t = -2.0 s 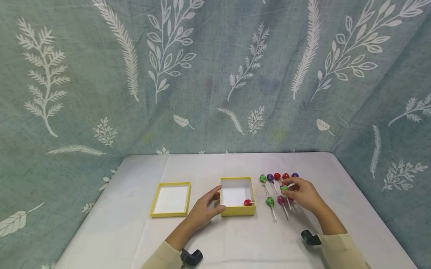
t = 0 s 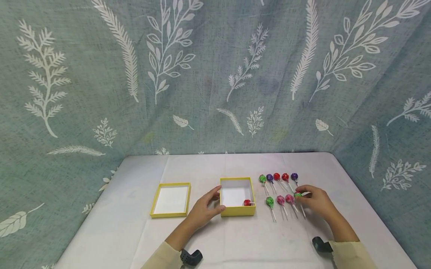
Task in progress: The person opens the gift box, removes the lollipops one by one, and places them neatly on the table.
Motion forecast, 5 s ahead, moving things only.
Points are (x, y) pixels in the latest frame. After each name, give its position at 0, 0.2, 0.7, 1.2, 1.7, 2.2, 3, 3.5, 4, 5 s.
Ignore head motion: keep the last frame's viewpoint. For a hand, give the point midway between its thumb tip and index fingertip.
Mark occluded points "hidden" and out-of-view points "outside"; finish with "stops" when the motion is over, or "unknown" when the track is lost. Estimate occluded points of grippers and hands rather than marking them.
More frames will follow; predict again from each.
red lollipop: (249, 203) (249, 203) (249, 203) (249, 203) (249, 203) (249, 203) (249, 203) (249, 203) (241, 203) (227, 204)
right hand: (287, 194) (287, 195) (287, 197) (287, 197) (287, 191) (272, 181) (244, 185) (230, 191) (221, 194) (217, 203)

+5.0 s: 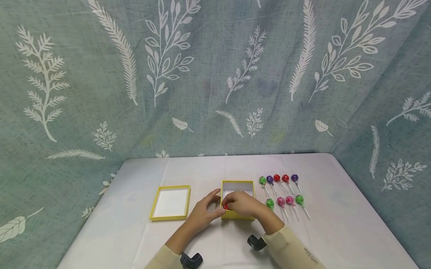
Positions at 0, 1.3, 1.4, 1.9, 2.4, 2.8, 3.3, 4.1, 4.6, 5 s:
red lollipop: (226, 206) (229, 201) (231, 199) (240, 196) (247, 194) (253, 194) (261, 196) (281, 195) (296, 194) (305, 194)
right hand: (217, 205) (218, 199) (219, 198) (227, 193) (235, 192) (241, 192) (250, 194) (268, 193) (283, 192) (292, 192)

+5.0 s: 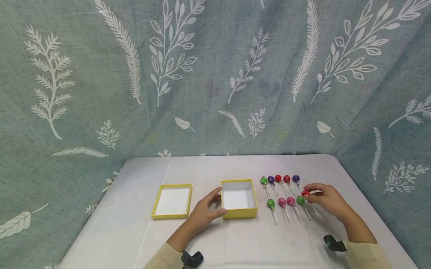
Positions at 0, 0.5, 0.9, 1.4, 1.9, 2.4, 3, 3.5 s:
right hand: (294, 192) (298, 197) stops

